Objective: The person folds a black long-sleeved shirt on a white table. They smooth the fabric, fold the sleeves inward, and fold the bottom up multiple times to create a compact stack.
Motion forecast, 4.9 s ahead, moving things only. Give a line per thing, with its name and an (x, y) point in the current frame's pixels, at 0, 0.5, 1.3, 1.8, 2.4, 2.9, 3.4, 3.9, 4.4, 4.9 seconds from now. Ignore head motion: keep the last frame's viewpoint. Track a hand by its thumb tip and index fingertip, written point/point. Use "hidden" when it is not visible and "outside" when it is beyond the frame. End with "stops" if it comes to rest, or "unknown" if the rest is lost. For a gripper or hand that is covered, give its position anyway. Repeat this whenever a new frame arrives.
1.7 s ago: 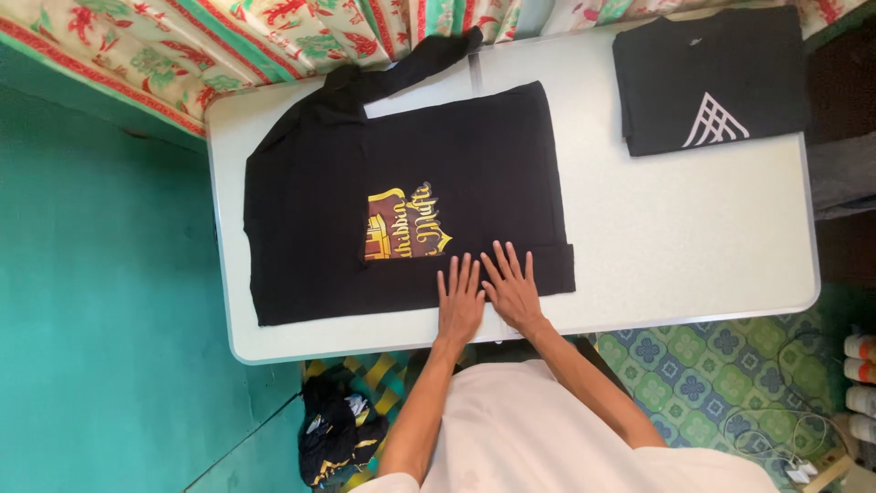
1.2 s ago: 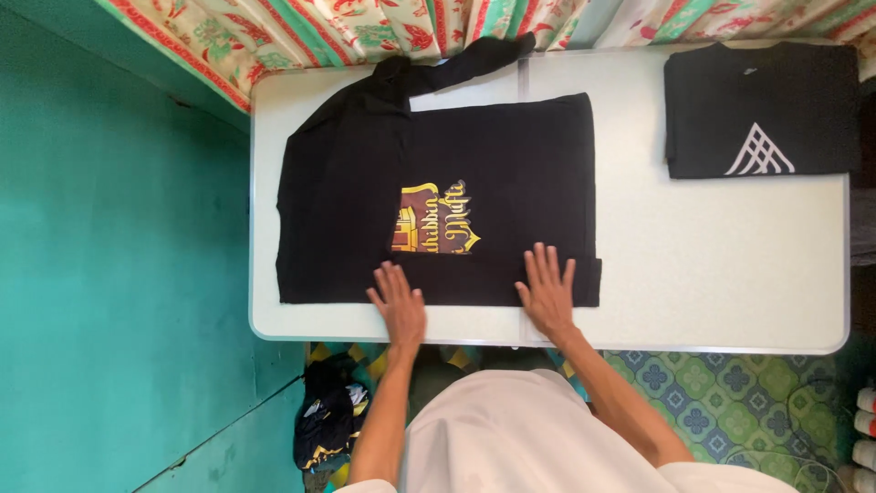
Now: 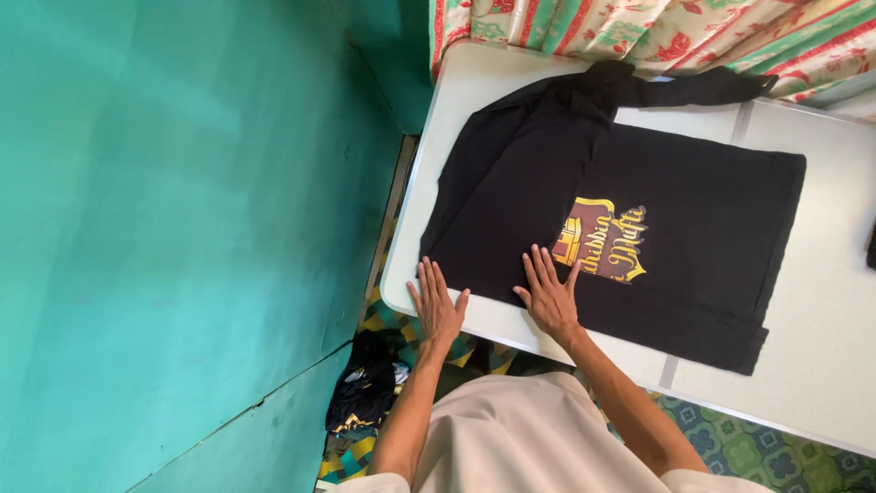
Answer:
black long-sleeved shirt with yellow print: (609, 219) (606, 210) (604, 190) (609, 196) (602, 206) (610, 220) (601, 227) (602, 226) (614, 230) (636, 230)
left hand: (468, 289)/(436, 262) (469, 289)/(436, 261) (469, 283)/(434, 253) (468, 284)/(434, 255) (461, 287)/(446, 253) (472, 284)/(453, 249) (511, 317)/(499, 268) (542, 317)/(550, 287) (593, 331)/(597, 299) (604, 331)/(606, 303)
right hand: (514, 287)/(522, 254) (462, 255)/(453, 229) (514, 139)/(519, 104) (549, 143)/(557, 111) (495, 236)/(499, 204) (589, 301)/(627, 274) (563, 304)/(582, 279) (577, 326)/(589, 298) (638, 341)/(658, 316) (718, 361)/(748, 340)

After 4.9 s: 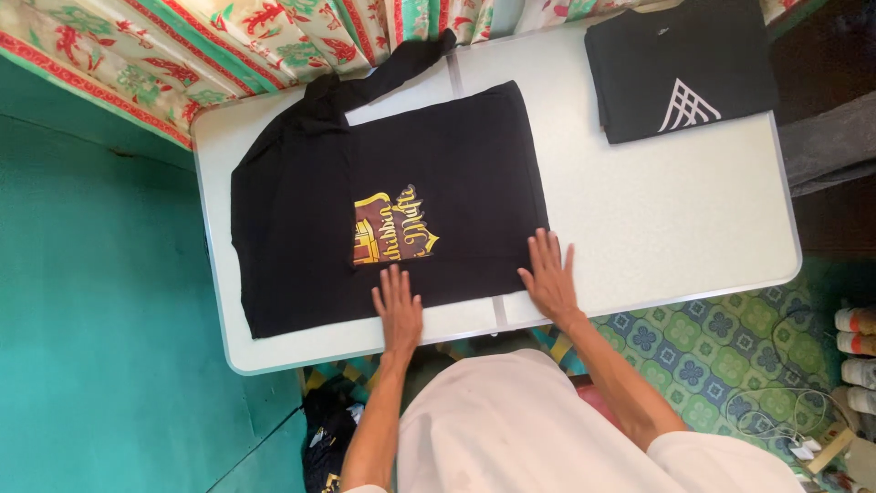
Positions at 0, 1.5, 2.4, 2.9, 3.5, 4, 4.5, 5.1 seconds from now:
black long-sleeved shirt with yellow print: (389, 199) (376, 206) (364, 204) (361, 206) (367, 208) (378, 205) (380, 202) (378, 196)
left hand: (417, 296)/(406, 271) (354, 312)/(329, 295) (289, 318)/(259, 300) (339, 304)/(332, 280) (387, 297)/(375, 271) (439, 283)/(435, 260) (446, 255)/(441, 255) (440, 250)/(440, 253)
right hand: (518, 268)/(529, 237) (404, 297)/(393, 270) (342, 312)/(330, 286) (381, 300)/(370, 276) (472, 271)/(481, 242) (548, 246)/(551, 230) (541, 241)/(543, 239) (543, 235)/(549, 241)

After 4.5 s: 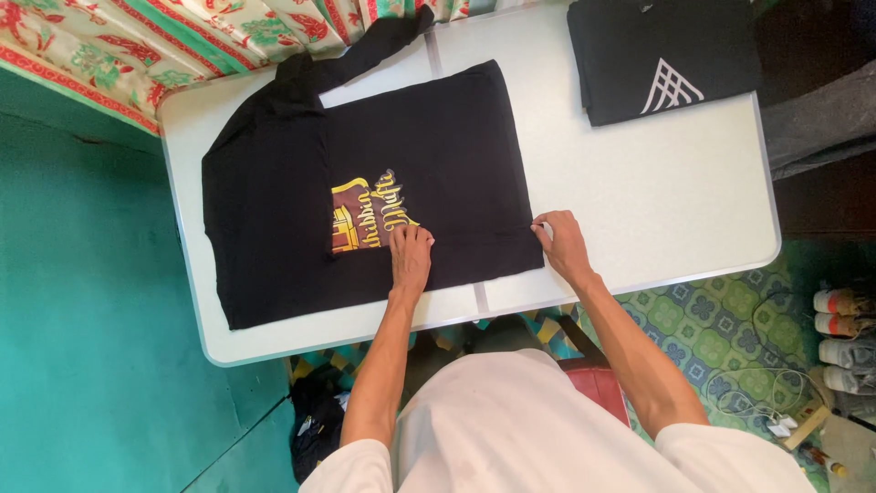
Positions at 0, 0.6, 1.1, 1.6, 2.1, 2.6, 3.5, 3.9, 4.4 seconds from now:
left hand: (434, 240)/(429, 240) (427, 236)/(427, 239) (428, 238)/(428, 234) (424, 235)/(421, 235) (416, 237)/(410, 239) (410, 237)/(413, 232) (383, 243)/(384, 241) (408, 263)/(398, 239) (441, 260)/(441, 238)
right hand: (532, 227)/(534, 224) (534, 220)/(539, 226) (534, 220)/(540, 224) (520, 227)/(528, 220) (510, 226)/(515, 226) (514, 226)/(518, 222) (527, 217)/(527, 205) (421, 267)/(414, 241) (510, 240)/(504, 218)

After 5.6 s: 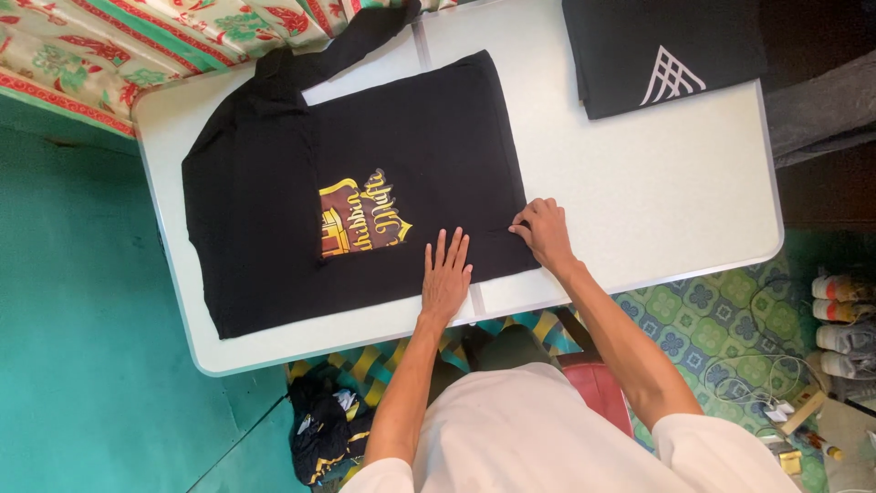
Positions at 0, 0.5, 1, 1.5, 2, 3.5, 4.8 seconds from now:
left hand: (469, 266)/(467, 236) (469, 265)/(466, 235) (485, 257)/(485, 230) (490, 231)/(487, 230) (482, 234)/(477, 231) (474, 234)/(469, 231) (464, 267)/(458, 237)
right hand: (509, 230)/(516, 225) (519, 220)/(529, 218) (531, 225)/(536, 222) (536, 224)/(534, 220) (529, 224)/(532, 224) (527, 224)/(535, 228) (478, 256)/(483, 224)

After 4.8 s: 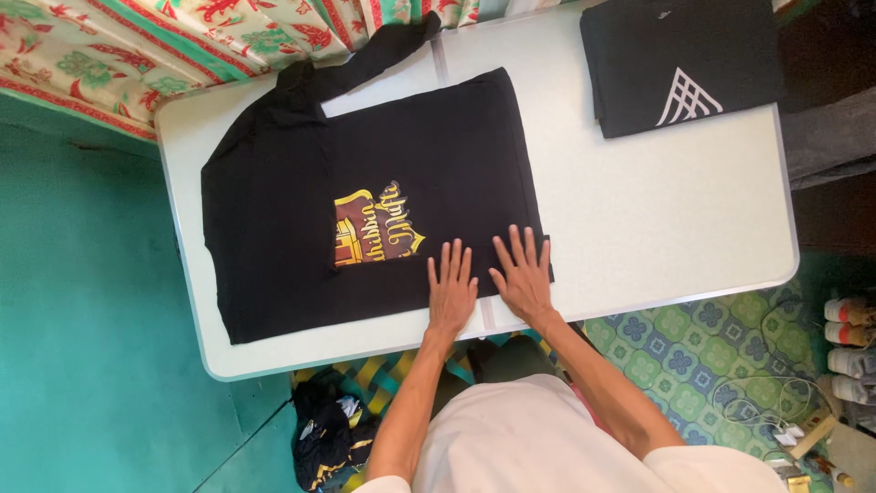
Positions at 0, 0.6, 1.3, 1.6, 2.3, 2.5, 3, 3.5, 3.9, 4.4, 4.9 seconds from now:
black long-sleeved shirt with yellow print: (370, 199) (371, 199) (369, 203) (364, 204) (350, 205) (345, 206) (346, 211) (346, 209) (343, 209) (348, 211) (357, 208)
left hand: (476, 279)/(470, 249) (433, 285)/(424, 258) (481, 284)/(478, 255) (380, 305)/(357, 283) (285, 331)/(258, 315) (259, 339)/(236, 323) (264, 339)/(233, 322) (316, 314)/(286, 288) (265, 332)/(227, 316) (407, 296)/(397, 267) (460, 292)/(450, 261)
right hand: (490, 269)/(496, 237) (476, 277)/(470, 249) (481, 272)/(482, 242) (493, 270)/(496, 239) (481, 255)/(493, 226) (434, 258)/(438, 226) (367, 296)/(364, 267) (344, 304)/(342, 275) (468, 270)/(488, 239) (444, 285)/(446, 255) (460, 277)/(464, 246)

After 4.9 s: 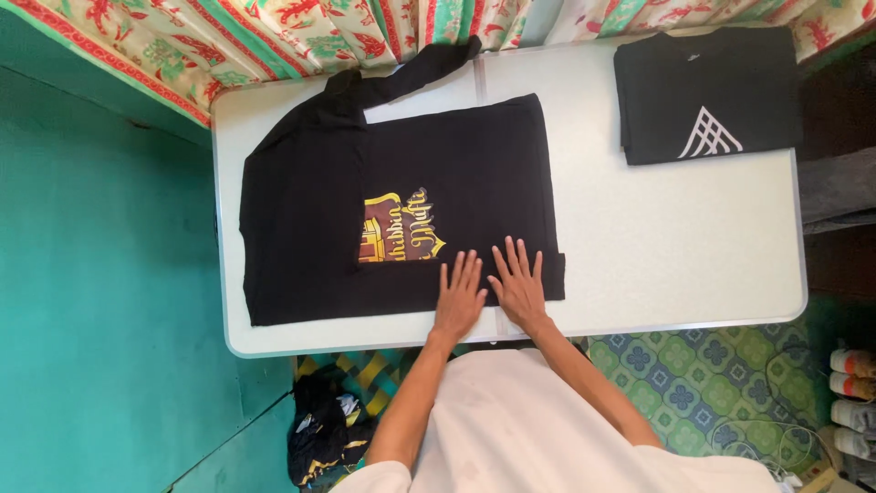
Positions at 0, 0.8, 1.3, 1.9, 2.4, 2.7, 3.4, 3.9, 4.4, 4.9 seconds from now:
black long-sleeved shirt with yellow print: (397, 200) (394, 201) (383, 198) (360, 196) (352, 190) (346, 185) (352, 182) (354, 182) (357, 185) (362, 186)
left hand: (486, 291)/(480, 259) (446, 299)/(437, 267) (297, 308)/(274, 286) (277, 304)/(246, 289) (274, 304)/(244, 287) (277, 302)/(247, 284) (284, 303)/(248, 285) (287, 304)/(254, 286) (276, 303)/(249, 286) (279, 305)/(249, 286)
right hand: (488, 276)/(494, 247) (441, 292)/(437, 265) (447, 266)/(454, 233) (314, 291)/(303, 267) (275, 244)/(255, 224) (263, 222)/(243, 191) (280, 132)/(277, 126) (275, 133)/(262, 115) (300, 167)/(289, 142) (305, 203)/(295, 169)

